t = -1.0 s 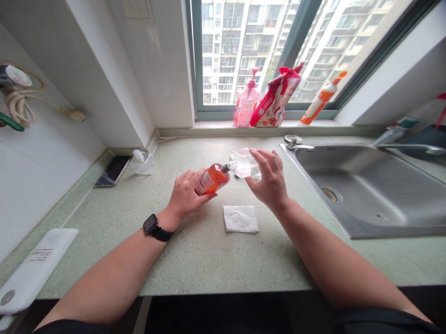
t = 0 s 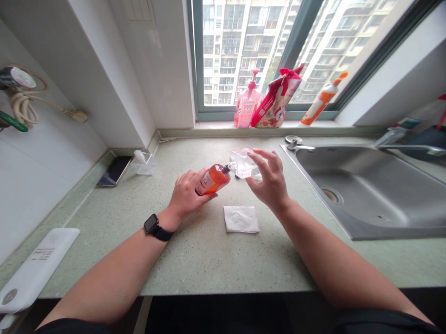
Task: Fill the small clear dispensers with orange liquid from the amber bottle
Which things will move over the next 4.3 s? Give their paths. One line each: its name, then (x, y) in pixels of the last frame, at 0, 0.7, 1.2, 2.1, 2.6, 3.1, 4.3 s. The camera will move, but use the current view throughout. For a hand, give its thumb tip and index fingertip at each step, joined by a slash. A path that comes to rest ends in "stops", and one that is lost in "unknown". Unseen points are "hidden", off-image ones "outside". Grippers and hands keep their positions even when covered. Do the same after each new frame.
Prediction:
right hand: (250, 174)/(246, 152) (251, 173)/(247, 153) (250, 174)/(246, 154) (249, 173)/(246, 153) (250, 173)/(247, 153) (252, 172)/(246, 153) (241, 177)/(245, 153)

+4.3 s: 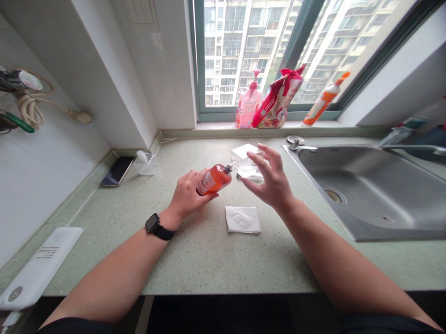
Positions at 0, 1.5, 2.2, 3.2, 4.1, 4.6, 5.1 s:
right hand: (242, 178)/(247, 153) (243, 177)/(257, 149) (242, 176)/(258, 148) stops

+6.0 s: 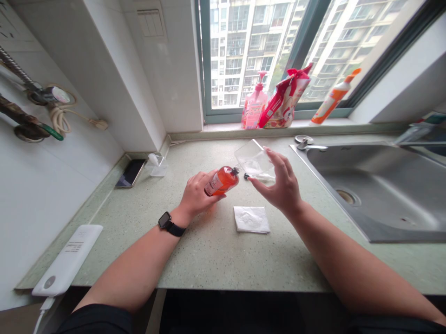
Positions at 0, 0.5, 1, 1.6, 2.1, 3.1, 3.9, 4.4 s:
clear square dispenser bottle: (254, 160) (253, 160) (253, 159) (247, 158) (238, 156) (233, 154) (231, 155) (224, 156)
left hand: (226, 196)/(219, 170) (227, 196)/(219, 171) (229, 197)/(222, 172) (228, 198)/(220, 174) (226, 199)/(217, 174) (226, 198)/(214, 174) (227, 198)/(215, 176) (225, 199)/(213, 178)
right hand: (251, 177)/(267, 150) (251, 176)/(267, 150) (251, 175)/(267, 148) (248, 175)/(259, 146) (242, 174)/(247, 145) (239, 170)/(236, 141) (241, 170)/(233, 144) (236, 172)/(227, 147)

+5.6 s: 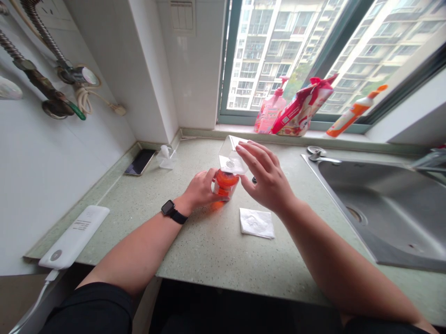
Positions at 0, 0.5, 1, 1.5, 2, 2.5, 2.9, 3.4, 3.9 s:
amber bottle: (226, 185) (226, 185) (226, 185) (225, 185) (226, 183) (225, 182) (215, 173) (216, 166) (216, 166)
clear square dispenser bottle: (235, 155) (235, 155) (235, 155) (238, 155) (243, 157) (250, 156) (245, 175) (239, 183) (237, 185)
left hand: (230, 200)/(222, 177) (230, 201)/(221, 177) (230, 200)/(222, 177) (230, 200)/(224, 175) (231, 199)/(224, 174) (229, 196)/(221, 173) (219, 184)/(210, 165) (223, 184)/(215, 162) (235, 201)/(229, 174)

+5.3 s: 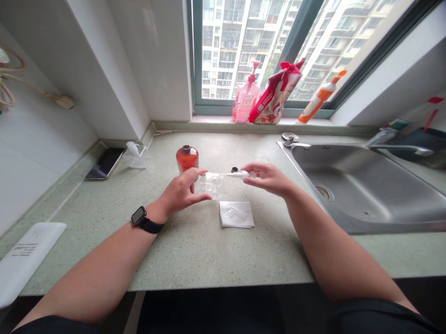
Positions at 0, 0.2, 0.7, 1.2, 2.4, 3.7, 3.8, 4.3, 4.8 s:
white pump head with tube: (240, 174) (242, 176) (241, 176) (245, 174) (225, 179) (221, 176) stops
left hand: (212, 197)/(208, 173) (212, 197)/(208, 173) (215, 200)/(209, 174) (215, 199)/(208, 172) (220, 203)/(212, 178) (216, 198)/(210, 177) stops
right hand: (242, 182)/(239, 176) (242, 183)/(240, 177) (241, 183)/(239, 176) (245, 181)/(243, 174) (222, 186)/(216, 178) (231, 187)/(218, 175) (231, 188)/(219, 179) (231, 188)/(218, 177) (225, 184)/(218, 177)

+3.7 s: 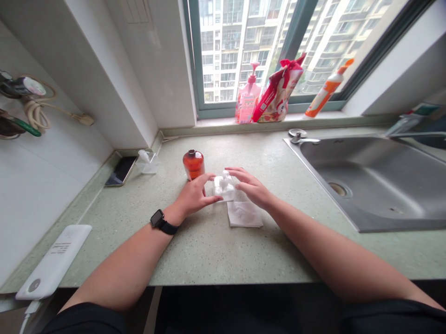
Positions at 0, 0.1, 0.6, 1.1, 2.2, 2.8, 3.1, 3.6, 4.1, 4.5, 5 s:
amber bottle: (194, 164) (194, 164) (194, 164) (194, 164) (194, 164) (194, 164) (194, 164) (194, 164) (194, 167) (199, 171) (218, 182)
clear square dispenser bottle: (220, 188) (221, 189) (220, 188) (219, 187) (219, 181) (126, 170) (138, 179) stops
white pump head with tube: (226, 177) (225, 177) (224, 176) (224, 176) (219, 176) (121, 156) (133, 168) stops
left hand: (223, 199)/(216, 179) (222, 199)/(216, 178) (222, 198)/(216, 178) (222, 197)/(215, 177) (222, 201)/(207, 171) (138, 170)/(120, 167) (149, 177)/(128, 179) (145, 162)/(115, 150) (201, 175)/(184, 155) (206, 180)/(195, 162) (224, 196)/(215, 170)
right hand: (237, 187)/(224, 176) (237, 188)/(224, 180) (237, 188)/(223, 178) (231, 184)/(223, 178) (242, 182)/(235, 169) (249, 172)/(242, 164) (248, 174)/(241, 168) (248, 174)/(241, 167) (243, 177)/(235, 173) (240, 176)/(233, 174) (235, 168)/(238, 166)

